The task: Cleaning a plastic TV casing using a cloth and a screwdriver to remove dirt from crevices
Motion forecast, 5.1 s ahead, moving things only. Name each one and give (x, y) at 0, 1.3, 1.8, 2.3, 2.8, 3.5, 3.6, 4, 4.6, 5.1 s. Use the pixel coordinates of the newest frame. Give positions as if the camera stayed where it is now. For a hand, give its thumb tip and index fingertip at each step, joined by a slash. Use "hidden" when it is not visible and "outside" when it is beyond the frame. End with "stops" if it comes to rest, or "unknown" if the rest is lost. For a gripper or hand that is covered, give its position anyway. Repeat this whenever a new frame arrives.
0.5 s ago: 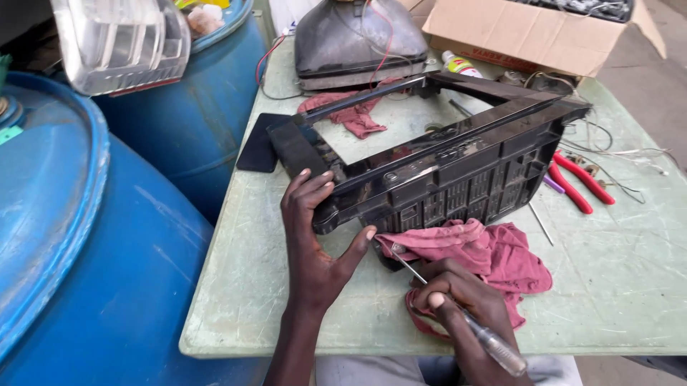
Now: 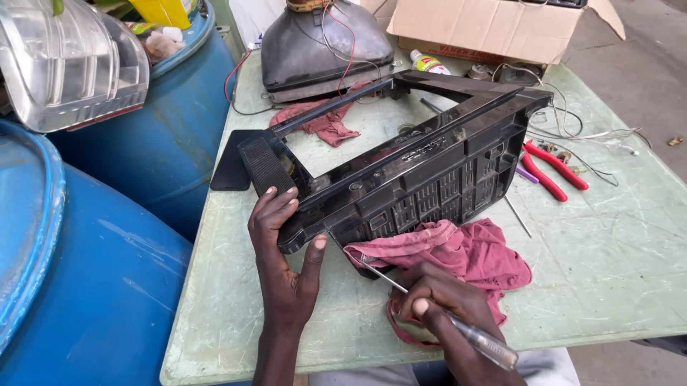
screwdriver with clear handle: (449, 318) (451, 310) (435, 326) (400, 272) (364, 248) (427, 294) (418, 294) (413, 302) (419, 303) (420, 295)
large pink cloth with straps: (456, 263) (451, 261) (448, 265) (463, 269) (446, 273) (421, 253) (425, 255) (429, 258) (423, 258) (431, 260)
left hand: (319, 235)/(299, 205) (317, 234)/(296, 204) (346, 256)/(279, 196) (335, 247)/(284, 194) (326, 270)/(317, 242) (351, 254)/(342, 218) (346, 250)/(319, 205) (322, 243)/(312, 205) (325, 238)/(312, 203) (325, 237)/(313, 204)
right hand: (416, 300)/(413, 326) (431, 298)/(401, 302) (425, 331)/(404, 319) (373, 264)/(374, 268) (334, 250)/(338, 229) (390, 275)/(373, 258) (380, 270)/(367, 233) (379, 273)/(365, 250) (387, 285)/(372, 301) (392, 282)/(372, 289)

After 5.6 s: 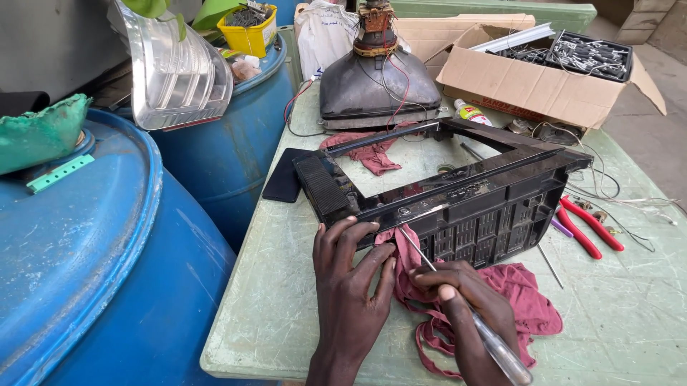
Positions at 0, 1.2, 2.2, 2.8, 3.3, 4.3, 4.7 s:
screwdriver with clear handle: (468, 309) (467, 303) (430, 325) (442, 310) (462, 321) (514, 317) (512, 291)
large pink cloth with straps: (483, 287) (490, 287) (485, 300) (496, 300) (495, 289) (491, 296) (469, 299)
left hand: (392, 257)/(393, 251) (386, 256)/(385, 223) (381, 257)/(381, 227) (381, 257)/(381, 227) (381, 260)/(385, 226) (447, 228)/(449, 223) (444, 242)/(433, 194)
right hand: (444, 285)/(415, 282) (436, 281)/(423, 310) (411, 297)/(411, 316) (417, 271)/(399, 269) (428, 292)/(414, 273) (488, 296)/(472, 272) (474, 263)/(465, 256)

